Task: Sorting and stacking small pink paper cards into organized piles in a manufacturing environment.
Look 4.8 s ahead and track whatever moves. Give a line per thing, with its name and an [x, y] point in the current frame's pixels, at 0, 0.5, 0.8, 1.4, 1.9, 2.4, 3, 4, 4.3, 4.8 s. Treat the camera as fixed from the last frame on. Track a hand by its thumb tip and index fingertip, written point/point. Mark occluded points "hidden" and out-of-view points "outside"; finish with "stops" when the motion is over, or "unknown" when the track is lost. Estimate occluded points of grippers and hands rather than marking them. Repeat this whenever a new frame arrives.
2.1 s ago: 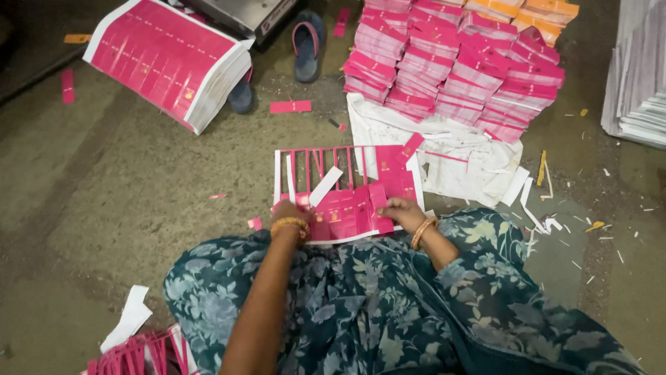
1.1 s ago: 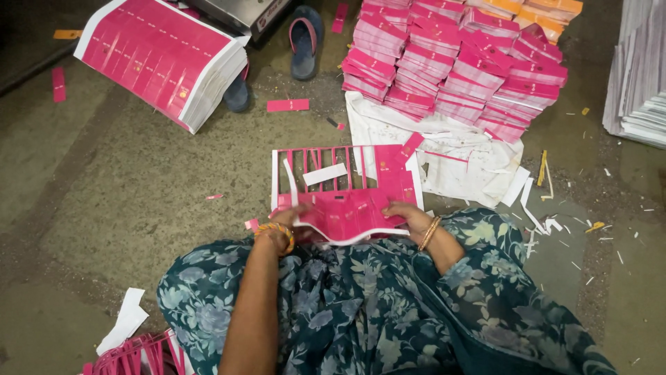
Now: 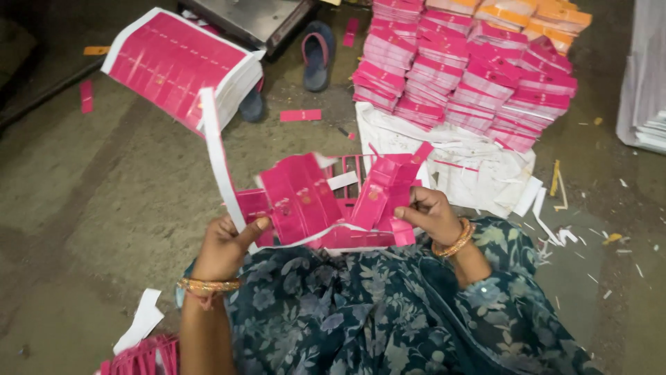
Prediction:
torn pink sheet with white border: [317, 203] outside outside hidden hidden hidden hidden hidden hidden hidden
small pink card: [420, 154] [420, 154] [420, 154] [420, 154] [420, 154] [419, 152] [416, 144] [428, 195] [437, 178] [422, 183]
small pink card: hidden hidden hidden hidden hidden hidden [358, 178] [408, 171] hidden hidden
small white-backed card: [342, 180] [342, 180] [342, 180] [342, 180] [342, 180] [342, 180] [342, 180] [342, 180] [346, 179] [394, 184]
left hand: [265, 221]/[268, 219] outside outside outside [329, 199]/[304, 188] [280, 208]/[275, 212] [348, 184]/[344, 180] [407, 171]/[400, 157] [351, 181]/[346, 163] [403, 167]/[408, 166]
right hand: [400, 209]/[399, 206] outside outside outside [413, 164]/[413, 158] [417, 149]/[433, 145] [411, 142]/[429, 139] [431, 179]/[441, 177] [440, 159]/[451, 163] [431, 159]/[435, 162]

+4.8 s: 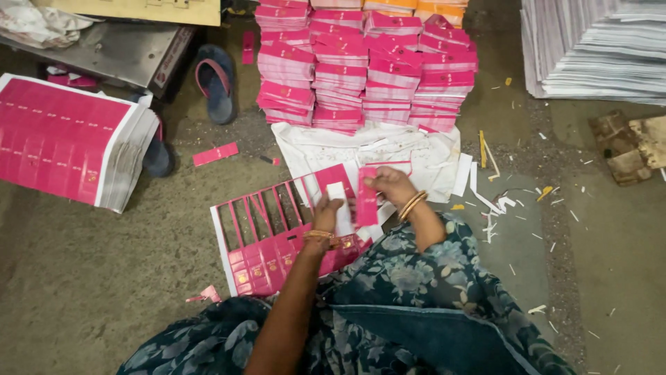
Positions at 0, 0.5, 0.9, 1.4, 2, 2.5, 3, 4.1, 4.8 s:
small pink card: [367, 196] [320, 203] [307, 219] [317, 205] [304, 237] [298, 230] [292, 215] [300, 218] [300, 217]
small white-backed card: [339, 207] [321, 202] hidden hidden hidden hidden hidden hidden hidden
small pink card: [215, 154] [215, 154] [215, 154] [215, 154] [215, 154] [215, 154] [215, 154] [240, 153] [238, 159]
white paper strip: [462, 174] [462, 174] [462, 174] [462, 174] [464, 159] [487, 147] [315, 202] hidden hidden
left hand: [341, 198]/[346, 194] [336, 199]/[340, 195] [317, 208]/[326, 208] [321, 201]/[335, 198] [311, 215]/[320, 217] [306, 216]/[317, 214] [293, 217]/[308, 208] [274, 207]/[282, 209] [273, 213]/[281, 214]
right hand: [368, 179]/[372, 180] [390, 195]/[395, 180] [394, 201]/[394, 185] [336, 223]/[338, 215] [453, 173]/[461, 140] [471, 155]/[486, 145] [307, 232]/[303, 222] [241, 153]/[236, 149] [238, 166]/[236, 155]

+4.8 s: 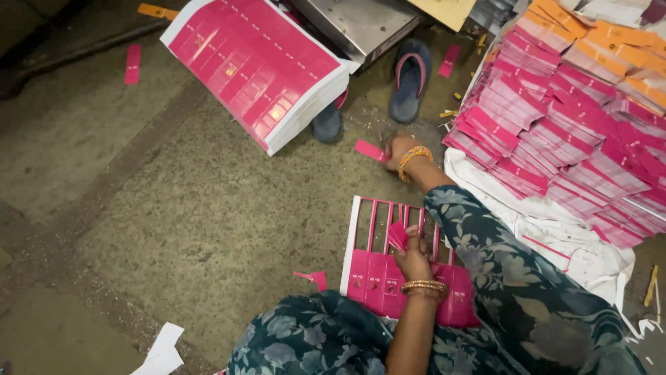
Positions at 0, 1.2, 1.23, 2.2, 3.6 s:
small pink card: [399, 236] [392, 231] [394, 234] [409, 243] [477, 213]
small pink card: [376, 153] [426, 256] [428, 259] [448, 278] [487, 218]
left hand: [409, 231]/[414, 235] [401, 225]/[415, 221] [402, 226]/[415, 224] [425, 234]/[432, 236] [459, 252]/[451, 239]
right hand: [385, 164]/[388, 152] [426, 242]/[418, 237] [428, 246]/[422, 239] [450, 278]/[443, 269] [501, 234]/[492, 237]

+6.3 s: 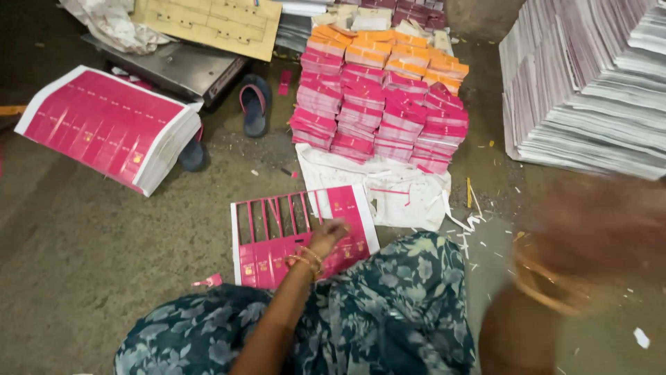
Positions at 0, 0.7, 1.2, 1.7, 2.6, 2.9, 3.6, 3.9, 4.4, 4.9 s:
bundle of pink cards: [341, 205] [341, 205] [337, 204] [343, 206] [342, 203] [338, 204] [337, 203] [338, 211] [354, 144] [349, 142]
left hand: [349, 229]/[347, 222] [339, 208]/[329, 218] [321, 188]/[332, 197] [328, 196]/[338, 202] [345, 209]/[344, 202] [344, 210]/[341, 202] [342, 208]/[341, 204] [326, 209]/[328, 204] [335, 207]/[322, 198] [350, 214]/[335, 195]
right hand: [522, 111]/[493, 106] [357, 197]/[363, 208] [341, 194]/[343, 196] [349, 193]/[360, 191] [346, 196]/[362, 184] [345, 199]/[358, 186] [351, 199]/[354, 185] [342, 213]/[343, 212] [357, 147]/[356, 148] [349, 146]/[345, 153]

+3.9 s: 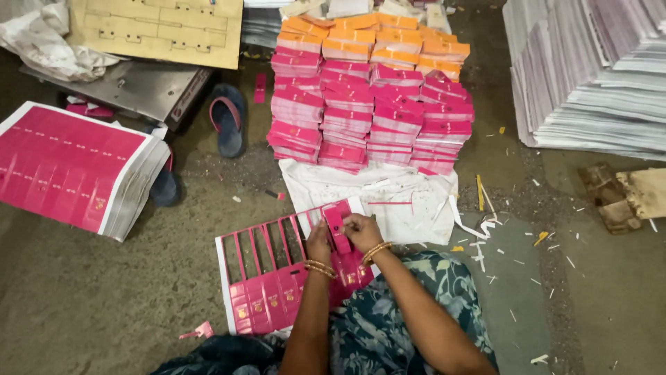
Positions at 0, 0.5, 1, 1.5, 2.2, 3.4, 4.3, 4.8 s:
bundle of pink cards: [337, 227] [346, 150] [340, 147] stops
bundle of pink cards: hidden hidden [340, 210] [340, 210] [341, 209] [342, 221] [355, 220] [370, 216]
left hand: [324, 223]/[326, 217] [333, 221]/[318, 212] [350, 230]/[332, 211] [344, 212]/[336, 219] [347, 202]/[346, 223] [330, 207]/[343, 211] [342, 217]/[342, 220] [341, 217]/[345, 216]
right hand: [341, 227]/[342, 226] [349, 152]/[348, 153] [341, 149]/[338, 157] [352, 209]/[361, 210] [359, 199]/[357, 210] [348, 222]/[350, 217] [354, 227]/[364, 228] [371, 221]/[376, 222]

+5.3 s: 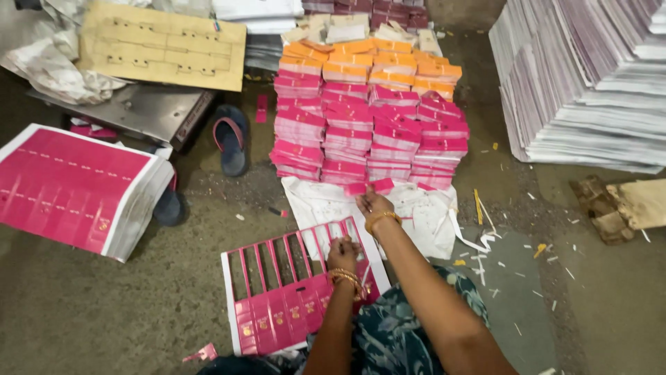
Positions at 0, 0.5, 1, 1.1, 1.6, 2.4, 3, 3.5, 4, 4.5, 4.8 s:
stack of partly stripped pink die-cut sheets: [304, 285] [304, 285] [304, 285] [304, 285] [304, 285] [304, 285] [306, 280] [304, 282] [308, 274] [305, 269] [304, 277]
bundle of pink cards: [369, 186] [345, 167] [337, 177] [337, 177] [337, 177] [337, 177] [337, 177] [337, 177] [337, 177] [337, 177] hidden
bundle of pink cards: hidden hidden hidden hidden [243, 317] [243, 317] [251, 322] [248, 328] [252, 322] [270, 273] [347, 173]
left hand: [346, 238]/[351, 239] [350, 238]/[354, 242] [358, 243]/[336, 242] [331, 253]/[315, 251] [247, 295]/[219, 297] [244, 284]/[243, 307] [246, 283]/[249, 299] [242, 290]/[248, 300] [243, 287]/[241, 305] [234, 284]/[245, 304] [255, 290]/[230, 292]
right hand: [368, 186]/[365, 188] [341, 168]/[334, 176] [328, 205]/[336, 217] [318, 230]/[328, 237] [280, 278]/[276, 265] [264, 296]/[264, 276] [255, 294]/[256, 279] [260, 300]/[252, 283] [243, 299]/[254, 280] [287, 247]/[285, 244] [366, 165]/[365, 173]

